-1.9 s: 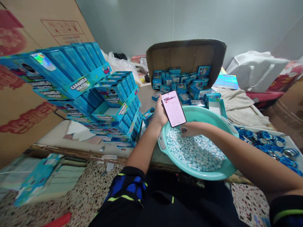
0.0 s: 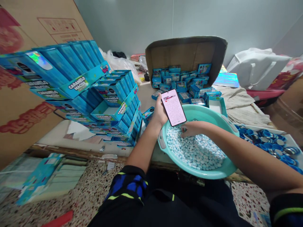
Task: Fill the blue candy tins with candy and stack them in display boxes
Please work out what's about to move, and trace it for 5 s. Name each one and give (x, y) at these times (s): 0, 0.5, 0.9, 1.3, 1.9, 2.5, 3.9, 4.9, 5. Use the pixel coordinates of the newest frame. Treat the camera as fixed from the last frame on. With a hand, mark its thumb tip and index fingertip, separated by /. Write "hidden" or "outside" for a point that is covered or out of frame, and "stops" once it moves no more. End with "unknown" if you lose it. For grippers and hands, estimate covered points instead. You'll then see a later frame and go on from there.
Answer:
left hand: (160, 92)/(174, 95) (160, 92)/(174, 95) (160, 92)/(174, 95) (160, 92)/(173, 96) (160, 92)/(173, 95) (161, 92)/(173, 96) (160, 92)/(174, 95) (165, 93)/(174, 94) (167, 95)/(174, 95)

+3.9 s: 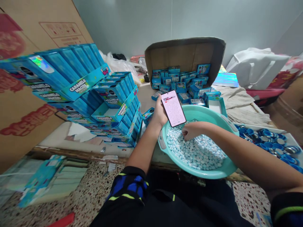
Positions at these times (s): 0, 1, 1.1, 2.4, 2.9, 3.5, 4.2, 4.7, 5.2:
left hand: (160, 93)/(173, 96) (165, 94)/(173, 95) (167, 96)/(174, 96) (166, 93)/(174, 95) (166, 93)/(174, 95) (163, 91)/(173, 94) (159, 92)/(173, 95) stops
right hand: (187, 141)/(187, 139) (187, 140)/(185, 139) (187, 141)/(185, 139) (187, 143)/(186, 141) (187, 144)/(186, 143) (186, 146)/(184, 140) (186, 148)/(179, 139) (186, 147)/(183, 141) (186, 147)/(184, 141)

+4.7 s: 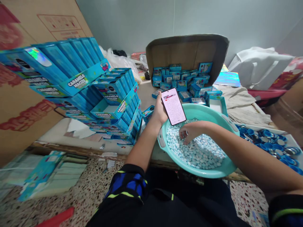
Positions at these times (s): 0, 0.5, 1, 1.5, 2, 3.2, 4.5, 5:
right hand: (185, 146)/(182, 140) (186, 145)/(183, 140) (186, 145)/(185, 141) (187, 144)/(185, 141) (188, 140)/(183, 140) (188, 143)/(184, 142) (187, 150)/(182, 141) (186, 147)/(185, 143)

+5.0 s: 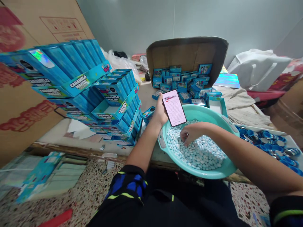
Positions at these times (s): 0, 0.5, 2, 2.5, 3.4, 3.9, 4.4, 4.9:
left hand: (161, 92)/(175, 94) (160, 91)/(175, 93) (161, 92)/(175, 94) (161, 92)/(175, 94) (162, 92)/(174, 96) (163, 92)/(175, 95) (162, 92)/(175, 94) (168, 95)/(175, 96)

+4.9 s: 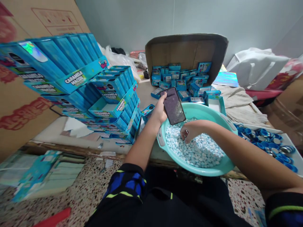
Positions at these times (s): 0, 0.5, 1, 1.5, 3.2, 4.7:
right hand: (187, 146)/(185, 141) (185, 144)/(184, 141) (186, 142)/(184, 139) (186, 137)/(185, 137) (185, 146)/(184, 140) (185, 146)/(184, 142)

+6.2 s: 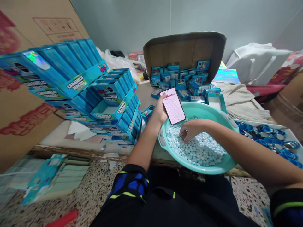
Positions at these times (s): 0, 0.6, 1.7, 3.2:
right hand: (185, 145)/(184, 141) (187, 148)/(186, 142) (184, 140)/(186, 137) (186, 138)/(183, 136)

